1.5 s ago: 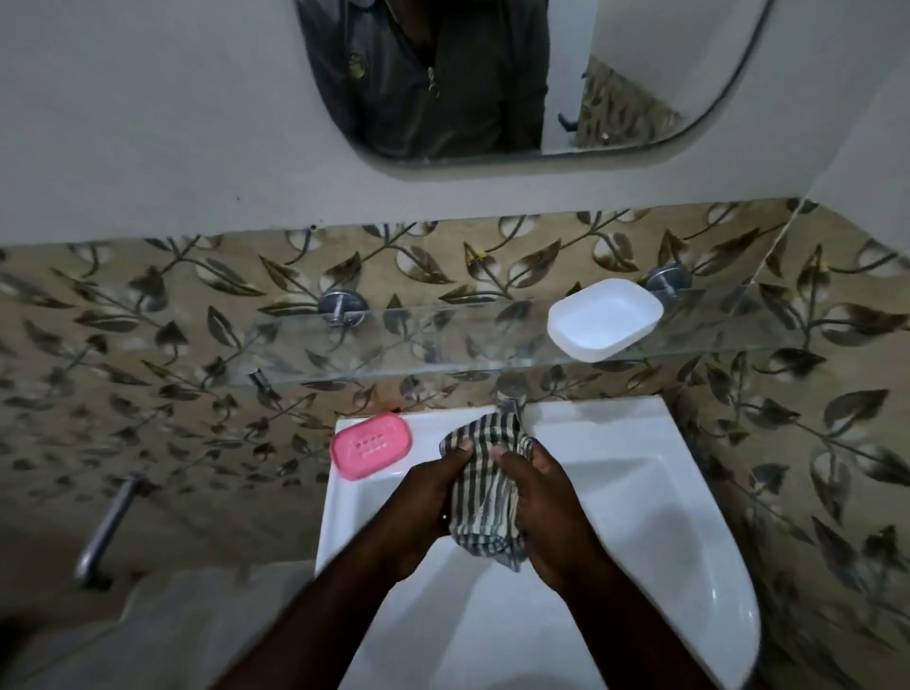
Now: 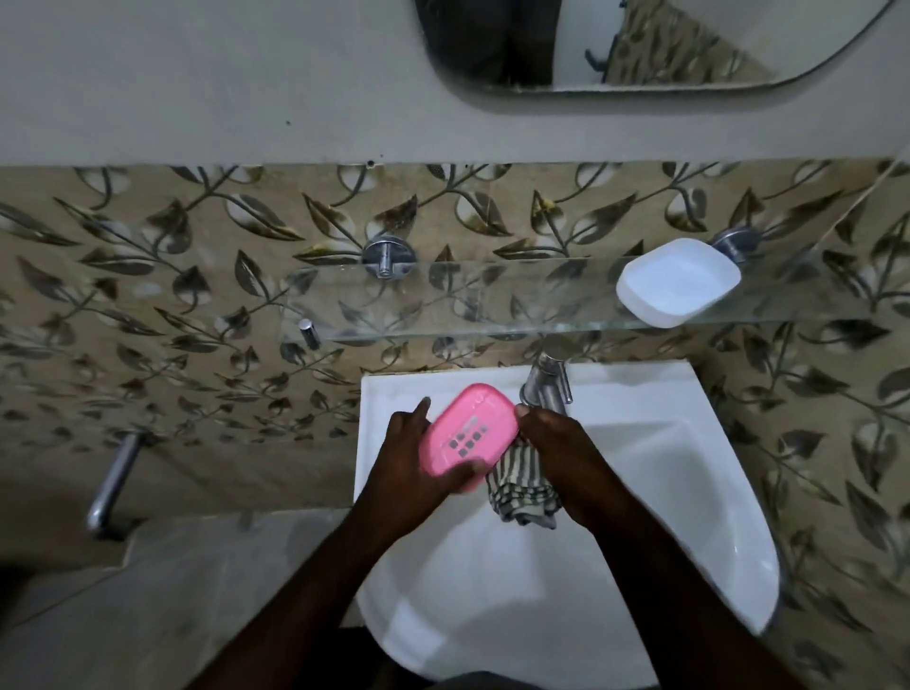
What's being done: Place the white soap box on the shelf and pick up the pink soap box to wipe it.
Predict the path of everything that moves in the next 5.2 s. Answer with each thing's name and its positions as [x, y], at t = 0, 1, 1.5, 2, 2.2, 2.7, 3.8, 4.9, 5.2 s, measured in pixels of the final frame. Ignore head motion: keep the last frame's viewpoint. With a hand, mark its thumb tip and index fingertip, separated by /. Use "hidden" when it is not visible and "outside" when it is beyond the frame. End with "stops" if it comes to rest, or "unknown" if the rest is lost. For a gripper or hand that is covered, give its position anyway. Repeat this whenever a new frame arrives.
pink slotted soap box: [469, 434] [479, 443] [446, 451] [430, 399] [432, 432] [421, 418] [437, 387] [442, 369] [432, 411]
striped cloth: [522, 481] [562, 457] [498, 449] [449, 460] [438, 548] [444, 528] [457, 460] [468, 438] [450, 515]
left hand: [487, 463]/[432, 400] [460, 412]/[488, 407] [447, 404]/[496, 404] [442, 412]/[490, 416] [414, 398]/[468, 410] [398, 380]/[458, 387] [448, 419]/[488, 418] [441, 393]/[483, 399] [417, 370]/[452, 364]
right hand: [515, 404]/[510, 436] [548, 422]/[546, 393] [490, 405]/[489, 388] [443, 407]/[453, 402] [426, 511]/[428, 502] [425, 506]/[422, 489] [448, 405]/[448, 380] [459, 388]/[460, 359] [433, 496]/[440, 479]

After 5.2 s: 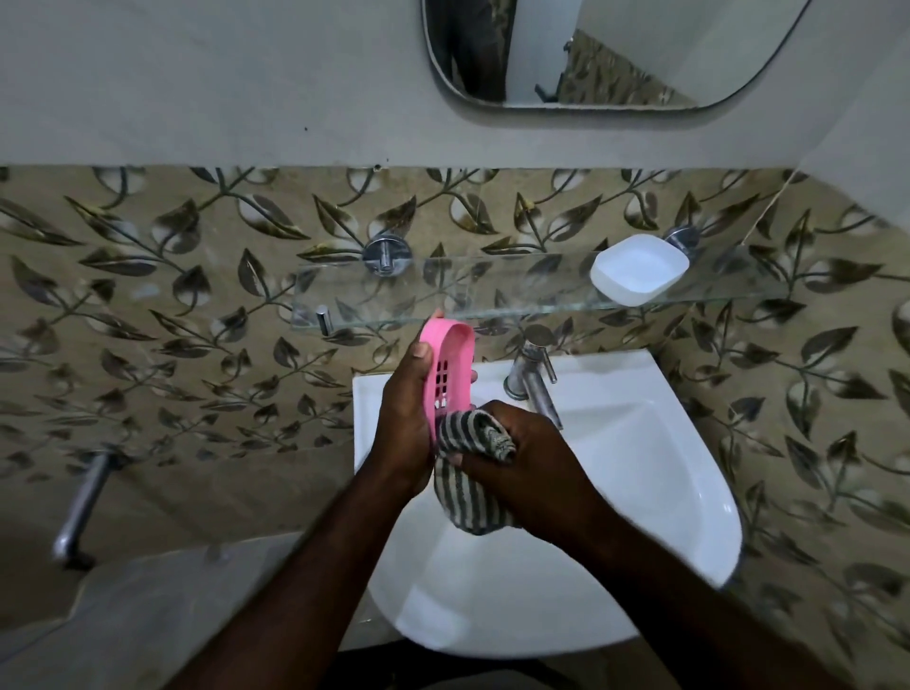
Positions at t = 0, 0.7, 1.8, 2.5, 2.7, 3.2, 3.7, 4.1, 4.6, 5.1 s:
pink slotted soap box: [448, 377] [439, 370] [417, 371] [423, 385] [422, 379] [410, 383] [402, 384] [386, 373] [390, 390] [401, 358]
striped cloth: [471, 467] [468, 461] [451, 464] [457, 456] [445, 479] [431, 495] [454, 437] [417, 468] [449, 445] [427, 480]
left hand: [431, 342]/[456, 343] [416, 333]/[450, 332] [426, 369]/[452, 360] [403, 380]/[434, 343] [404, 370]/[436, 341] [401, 381]/[430, 361] [384, 373]/[421, 344] [375, 370]/[402, 349] [359, 358]/[409, 349] [392, 331]/[428, 338]
right hand: [453, 452]/[459, 436] [487, 462]/[445, 423] [436, 438]/[417, 421] [447, 452]/[426, 409] [423, 452]/[408, 419] [409, 464]/[395, 421] [439, 431]/[426, 390] [396, 445]/[380, 407] [431, 435]/[417, 404] [401, 423]/[401, 425]

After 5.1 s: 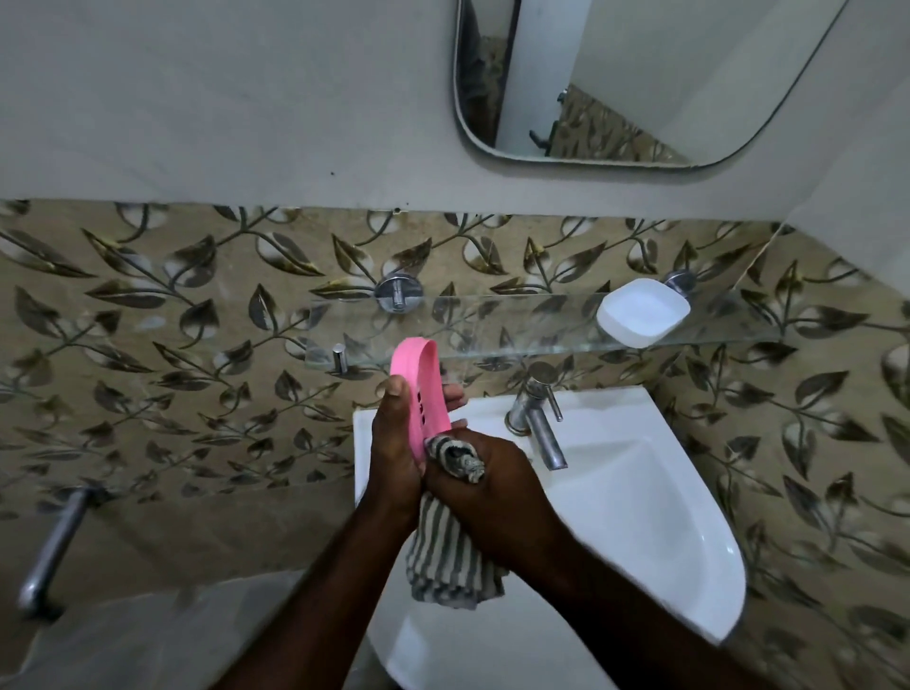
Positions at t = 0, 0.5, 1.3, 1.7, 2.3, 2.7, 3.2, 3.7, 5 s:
pink slotted soap box: [421, 398] [421, 406] [414, 385] [403, 397] [411, 406] [410, 408] [405, 397] [446, 395] [504, 412]
striped cloth: [449, 526] [451, 546] [443, 528] [443, 529] [469, 467] [468, 469] [441, 525] [490, 491] [619, 488]
left hand: [417, 372]/[445, 377] [410, 379]/[451, 373] [392, 359]/[459, 351] [376, 373]/[450, 358] [375, 372]/[448, 370] [374, 371]/[434, 372] [373, 363]/[434, 361] [417, 359]/[467, 357] [464, 366]/[525, 370]
right hand: [422, 466]/[422, 468] [432, 502]/[422, 477] [428, 494]/[420, 444] [421, 501]/[413, 456] [448, 473]/[441, 440] [451, 474]/[441, 445] [422, 500]/[417, 456] [470, 485]/[461, 446] [616, 440]/[577, 433]

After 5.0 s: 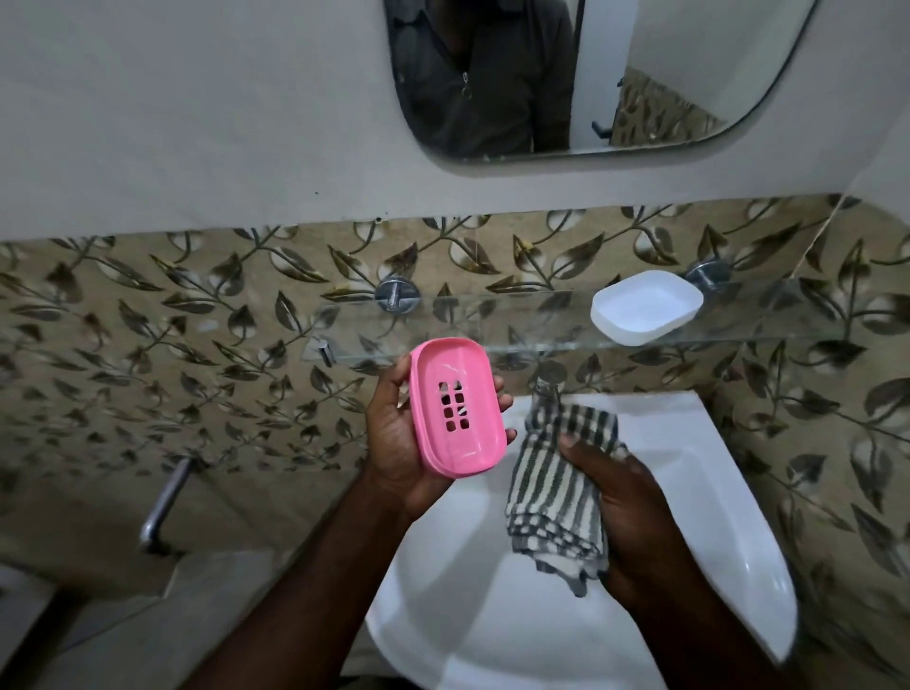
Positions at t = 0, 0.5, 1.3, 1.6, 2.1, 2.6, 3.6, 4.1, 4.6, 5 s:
pink slotted soap box: [456, 407] [473, 394] [463, 354] [467, 331] [463, 367] [457, 378] [450, 385] [447, 389] [432, 383] [435, 397]
striped cloth: [560, 491] [495, 473] [468, 467] [480, 438] [479, 481] [495, 466] [464, 494] [500, 461] [459, 506] [459, 503]
left hand: [412, 362]/[485, 367] [488, 381]/[513, 357] [456, 328]/[478, 308] [465, 316]/[477, 298] [439, 320]/[472, 329] [435, 346]/[457, 343] [425, 371]/[467, 345] [421, 355]/[460, 354] [388, 354]/[463, 350] [417, 365]/[473, 376]
right hand: [555, 440]/[529, 432] [486, 412]/[474, 402] [460, 427]/[451, 410] [467, 393]/[460, 392] [456, 460]/[448, 411] [469, 434]/[462, 406] [438, 458]/[430, 423] [496, 445]/[470, 411] [442, 464]/[433, 432] [449, 502]/[427, 453]

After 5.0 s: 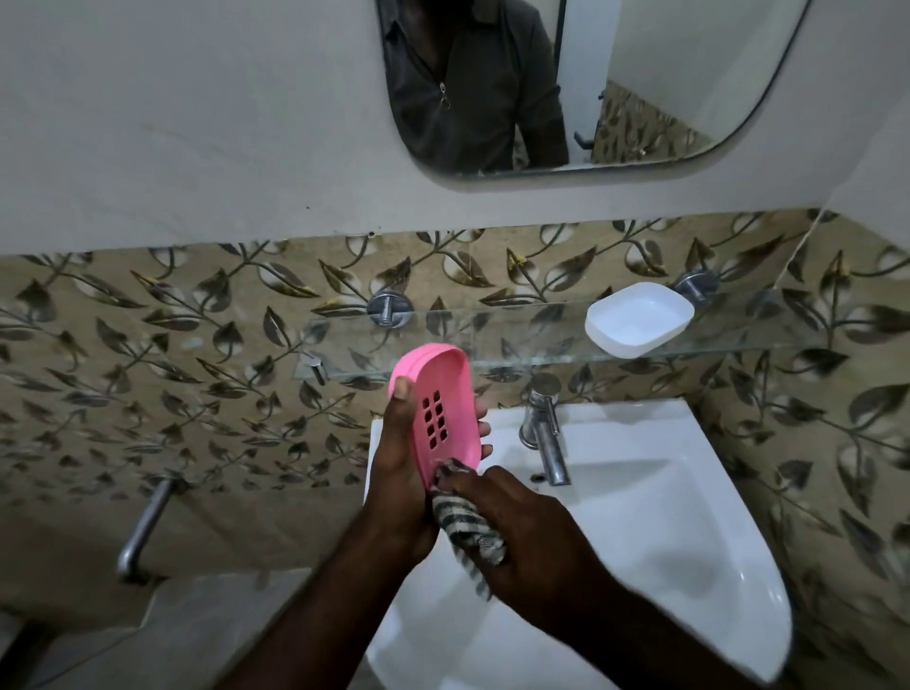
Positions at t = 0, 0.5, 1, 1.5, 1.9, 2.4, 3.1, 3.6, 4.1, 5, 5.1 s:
pink slotted soap box: [437, 417] [449, 438] [460, 464] [467, 491] [457, 479] [468, 405] [479, 451] [468, 449] [465, 444] [413, 428] [401, 440]
striped cloth: [465, 526] [482, 501] [559, 509] [526, 495] [512, 479] [503, 506] [506, 563] [499, 556] [498, 515] [445, 420] [406, 422]
left hand: [421, 387]/[473, 393] [432, 389]/[482, 412] [429, 418]/[489, 422] [466, 429]/[520, 437] [469, 419]/[514, 423] [459, 402]/[509, 401] [447, 397]/[500, 407] [437, 396]/[484, 403] [431, 389]/[480, 391] [386, 364]/[447, 374] [390, 370]/[453, 391]
right hand: [455, 525]/[430, 475] [484, 517]/[455, 473] [546, 464]/[516, 446] [495, 444]/[500, 445] [483, 437]/[475, 421] [473, 464]/[466, 450] [483, 534]/[466, 510] [486, 545]/[453, 511] [506, 505]/[474, 493] [435, 399]/[429, 376] [406, 429]/[391, 390]

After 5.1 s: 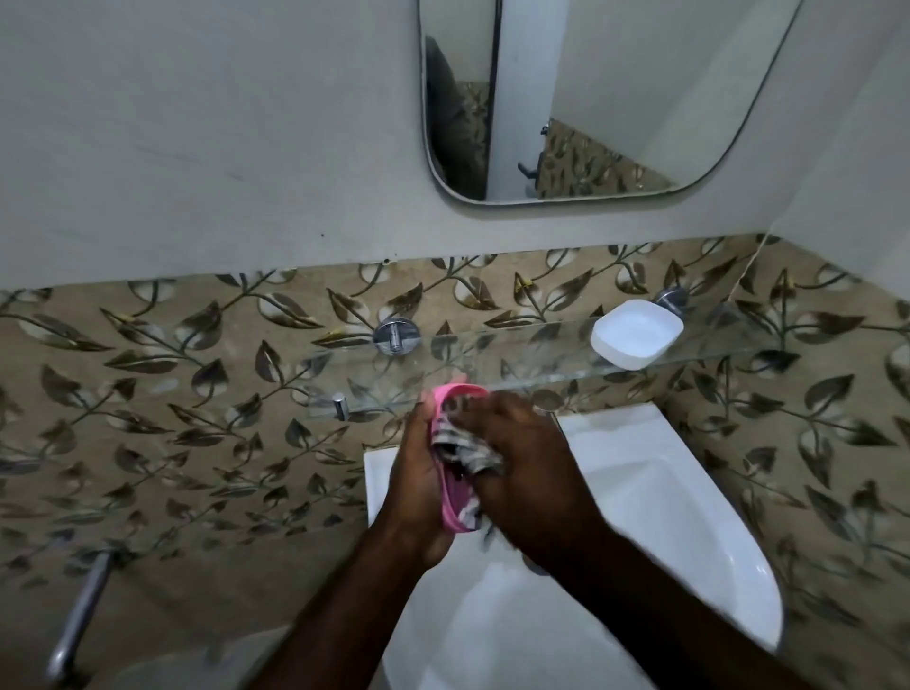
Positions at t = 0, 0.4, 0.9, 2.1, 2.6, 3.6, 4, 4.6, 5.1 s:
pink slotted soap box: [451, 469] [445, 470] [461, 453] [515, 451] [535, 456] [523, 442] [516, 445] [521, 420] [540, 457]
striped cloth: [465, 450] [459, 505] [478, 493] [547, 475] [569, 440] [551, 426] [542, 438] [550, 464] [553, 439]
left hand: [434, 398]/[496, 414] [419, 420]/[476, 427] [428, 406]/[491, 426] [484, 405]/[541, 415] [500, 397]/[543, 408] [494, 384]/[545, 391] [491, 388]/[540, 397] [493, 393]/[552, 411] [519, 397]/[550, 403]
right hand: [467, 457]/[444, 418] [465, 533]/[433, 483] [483, 496]/[454, 460] [547, 473]/[515, 441] [569, 442]/[543, 413] [546, 410]/[530, 382] [553, 437]/[521, 392] [557, 473]/[519, 448] [559, 438]/[553, 423]

